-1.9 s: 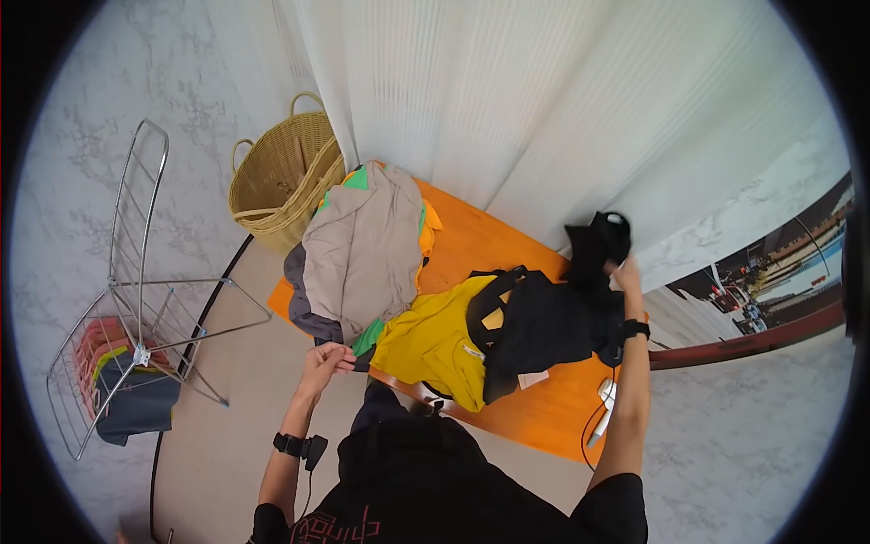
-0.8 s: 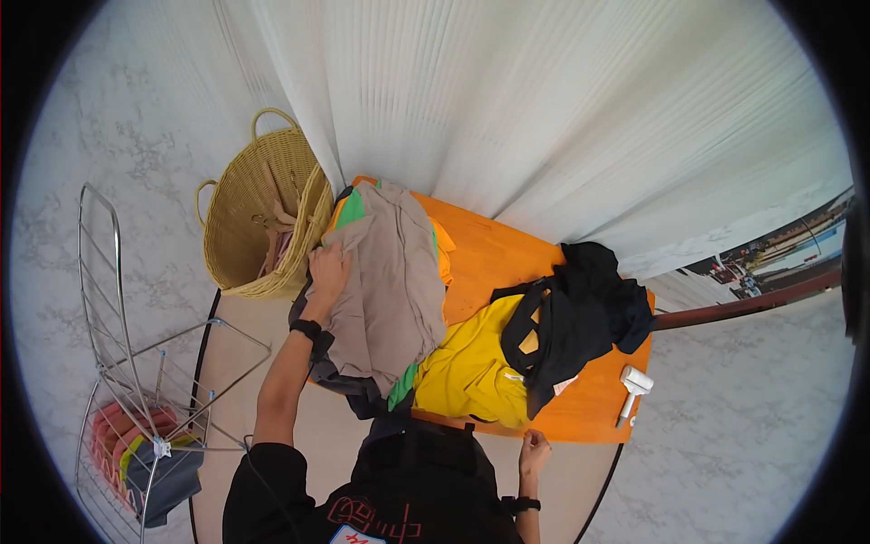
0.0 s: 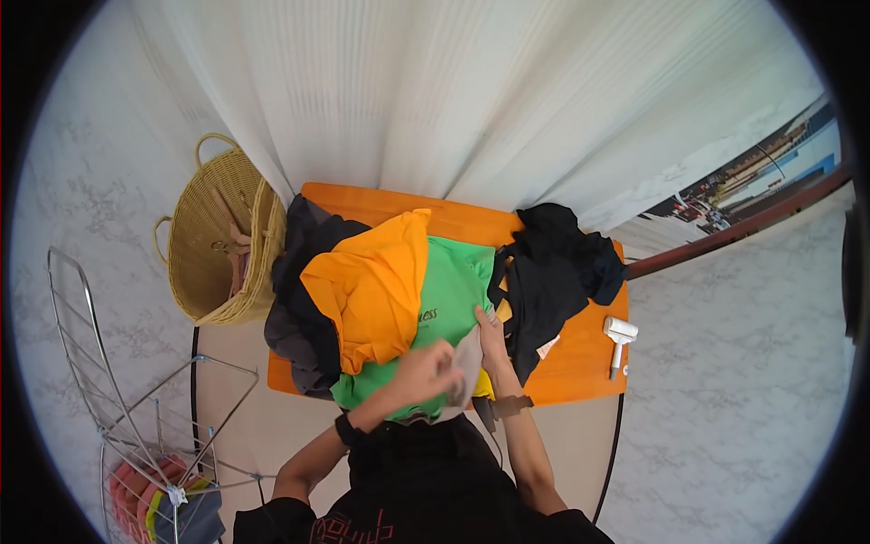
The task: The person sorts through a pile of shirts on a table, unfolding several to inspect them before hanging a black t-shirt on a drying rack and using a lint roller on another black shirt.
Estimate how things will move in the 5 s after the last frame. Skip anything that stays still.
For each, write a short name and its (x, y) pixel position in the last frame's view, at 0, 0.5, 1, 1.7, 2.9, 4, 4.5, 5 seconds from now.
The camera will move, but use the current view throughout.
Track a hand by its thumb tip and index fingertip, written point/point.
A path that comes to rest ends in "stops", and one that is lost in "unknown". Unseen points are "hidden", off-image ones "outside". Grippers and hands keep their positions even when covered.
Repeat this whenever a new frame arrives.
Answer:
beige t-shirt with red print: (465, 364) (466, 352) (464, 334) (425, 342) (628, 284) (568, 342) (629, 345) (605, 360)
green t-shirt with rabbit print: (442, 302) (420, 329) (406, 317) (417, 312) (378, 319) (439, 360) stops
orange t-shirt: (370, 288) (367, 270) (349, 270) (408, 250) stops
left hand: (458, 374)/(449, 360) (360, 307)/(358, 296) (317, 294)/(317, 283) (423, 290)/(422, 290) (268, 272)/(275, 286) (523, 295)/(518, 266) (591, 314)/(578, 313) (511, 309)/(491, 347)
right hand: (476, 306)/(468, 304) (496, 282)/(473, 283) (508, 260)/(486, 280) (432, 293)/(435, 312) (812, 283)/(799, 232) (592, 388)/(588, 391) (594, 363)/(586, 334) (609, 312)/(588, 320)

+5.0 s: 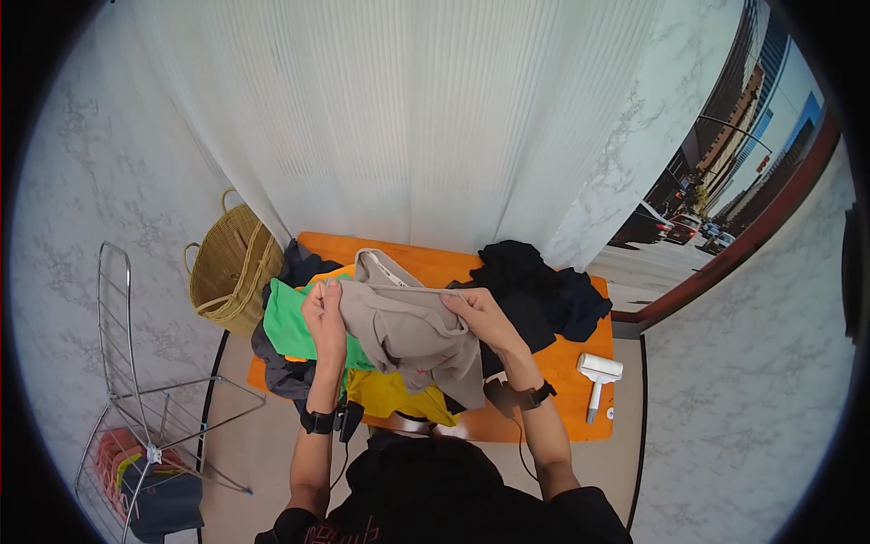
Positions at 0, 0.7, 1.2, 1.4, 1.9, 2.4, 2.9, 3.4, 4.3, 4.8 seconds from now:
beige t-shirt with red print: (408, 326) (396, 339) (415, 343) (407, 334) (361, 263) (358, 195) (357, 207) (489, 216) (492, 319) (472, 332)
left hand: (334, 279)/(323, 308) (324, 317)/(307, 333) (396, 326)/(421, 300) (363, 274)/(355, 271) (257, 129)/(230, 139) (182, 42)/(192, 44) (206, 67)/(200, 84) (368, 49)/(402, 48) (363, 342)/(356, 335) (321, 327)/(306, 315)
right hand: (446, 295)/(434, 307) (434, 290)/(429, 293) (415, 288)/(417, 288) (450, 304)/(455, 291) (466, 181)/(458, 193) (494, 133)/(510, 149) (549, 107)/(547, 138) (589, 106)/(566, 131) (466, 334)/(471, 325) (437, 334)/(440, 322)

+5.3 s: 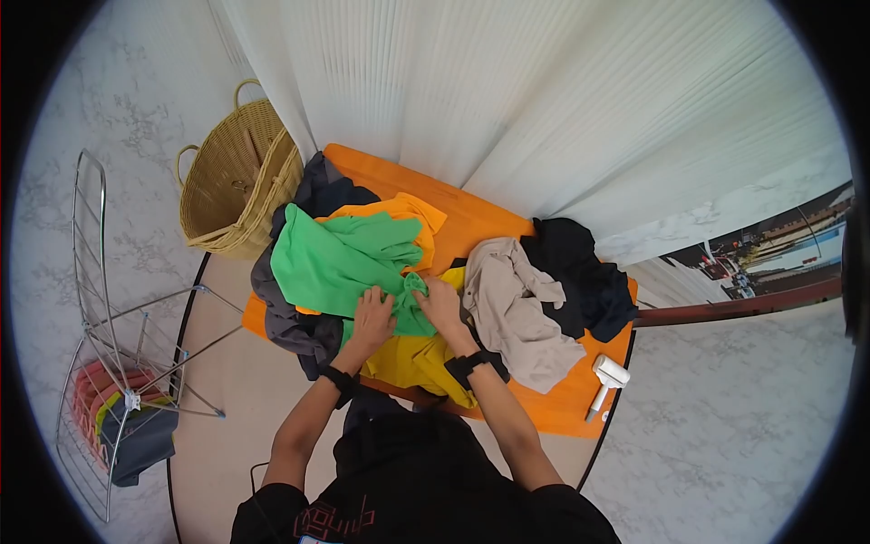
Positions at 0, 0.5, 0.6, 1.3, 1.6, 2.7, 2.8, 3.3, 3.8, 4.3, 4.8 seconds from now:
green t-shirt with rabbit print: (347, 265) (410, 230) (422, 228) (486, 257) (471, 234) (367, 278) (405, 287) (442, 289) (422, 282) (405, 281) (406, 301)
left hand: (391, 320)/(390, 296) (388, 166)/(377, 195) (404, 159)/(389, 195) (610, 217)/(580, 210) (701, 169)/(654, 176) (198, 176)/(152, 152) (306, 211)/(241, 149) (493, 273)/(509, 267) (353, 200)/(379, 204) (301, 218)/(334, 199) (391, 261)/(359, 154)
right hand: (415, 293)/(423, 281) (553, 168)/(527, 185) (614, 149)/(577, 169) (753, 144)/(700, 188) (715, 246)/(692, 154) (611, 267)/(639, 273) (607, 278)/(649, 279) (544, 270)/(543, 232) (527, 290)/(515, 277) (501, 298)/(493, 290) (464, 276)/(474, 272)

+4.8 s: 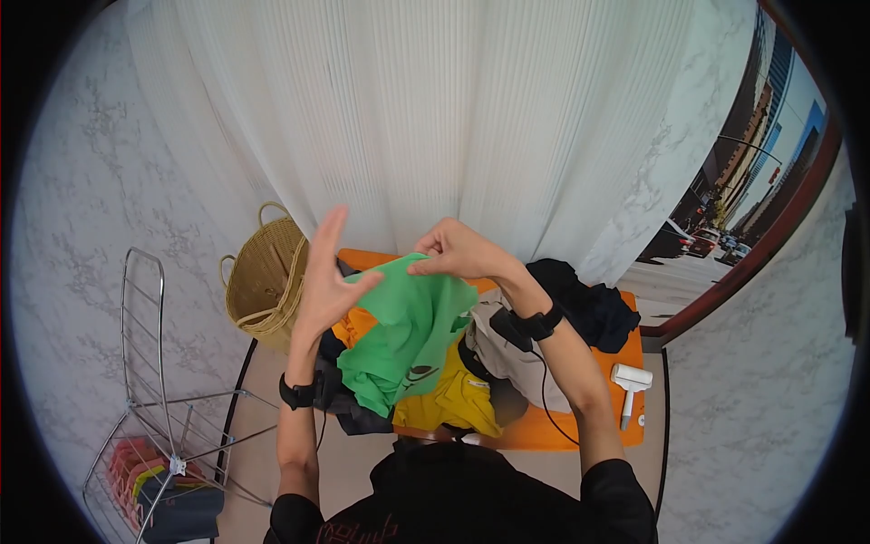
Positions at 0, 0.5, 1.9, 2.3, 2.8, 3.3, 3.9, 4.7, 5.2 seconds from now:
green t-shirt with rabbit print: (405, 326) (386, 290) (319, 254) (460, 191) (503, 199) (578, 236) (523, 353) stops
yellow HAPPINESS t-shirt: (450, 400) (450, 400) (450, 400) (450, 400) (450, 400) (450, 400) (450, 400) (437, 358) (432, 291)
black shirt with paper tag: (504, 391) (504, 391) (504, 391) (504, 391) (504, 391) (504, 391) (504, 391) (504, 391) (458, 373)
left hand: (371, 264)/(346, 210) (407, 193)/(397, 207) (171, 109)/(179, 127) (250, 128)/(266, 134) (323, 82)/(319, 112) (517, 110)/(552, 128) (470, 391)/(469, 389) (468, 402)/(457, 395) (372, 321)/(377, 314)
right hand: (412, 266)/(422, 268) (420, 273)/(413, 230) (456, 184)/(444, 186) (569, 72)/(568, 91) (663, 79)/(661, 100) (670, 79)/(666, 105) (506, 356)/(518, 339) (512, 352)/(514, 338) (512, 346)/(516, 331)

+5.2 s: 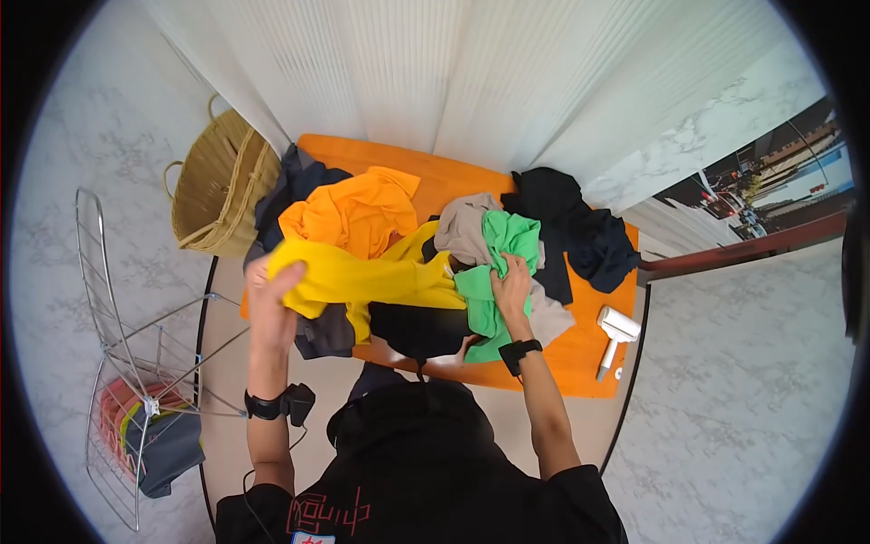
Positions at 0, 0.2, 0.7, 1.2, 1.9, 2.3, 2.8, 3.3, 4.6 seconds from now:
green t-shirt with rabbit print: (500, 279) (502, 275) (493, 273) (482, 334) stops
yellow HAPPINESS t-shirt: (360, 276) (327, 256) (121, 255) (96, 230) (508, 119) (512, 157) (501, 179) (507, 190) (409, 263)
black shirt with paper tag: (421, 324) (416, 312) (393, 307) stops
left hand: (298, 268)/(308, 253) (201, 229)/(214, 198) unknown
right hand: (495, 272)/(502, 255) (504, 261)/(512, 243) (486, 262)/(492, 244) (310, 375)/(320, 271) (776, 58)/(755, 49) unknown

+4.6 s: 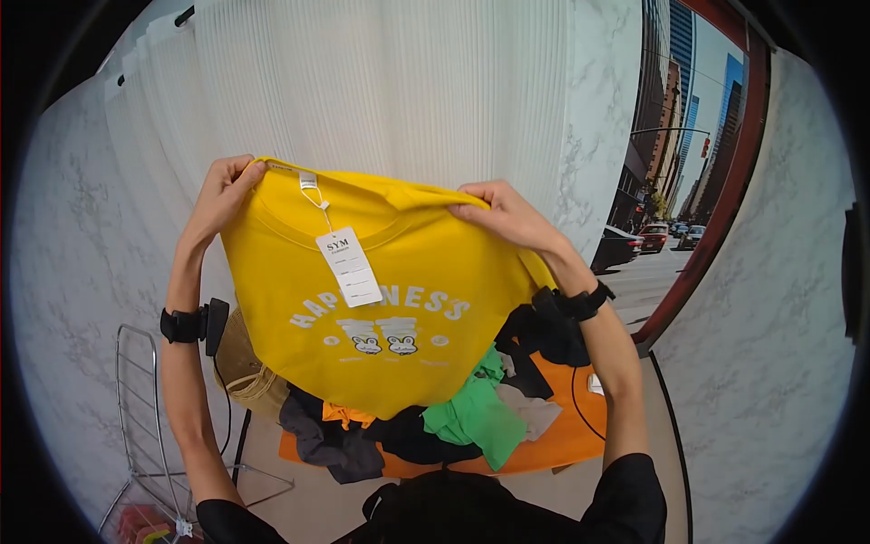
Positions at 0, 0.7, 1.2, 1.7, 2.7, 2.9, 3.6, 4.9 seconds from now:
yellow HAPPINESS t-shirt: (374, 292) (360, 285) (325, 280) (393, 268) (483, 401) stops
orange t-shirt: (348, 415) (348, 415) (348, 415) (348, 415) (354, 370) (358, 376) (349, 371) (340, 279)
navy t-shirt with pink print: (254, 353) (254, 353) (254, 353) (254, 353) (254, 353) (254, 353) (254, 353) (348, 340)
left hand: (268, 163)/(259, 186) (238, 137)/(222, 154) (200, 149)/(189, 157) (226, 127)/(237, 140) (381, 379)/(370, 369) (389, 387)/(379, 376) (361, 359)/(355, 357) (298, 247)/(308, 257)
right hand: (453, 209)/(446, 216) (468, 245)/(467, 229) (498, 228)/(497, 246) (568, 165)/(544, 177) (451, 406)/(459, 380) (453, 408)/(460, 380) (454, 408)/(462, 381) (389, 253)/(396, 260)

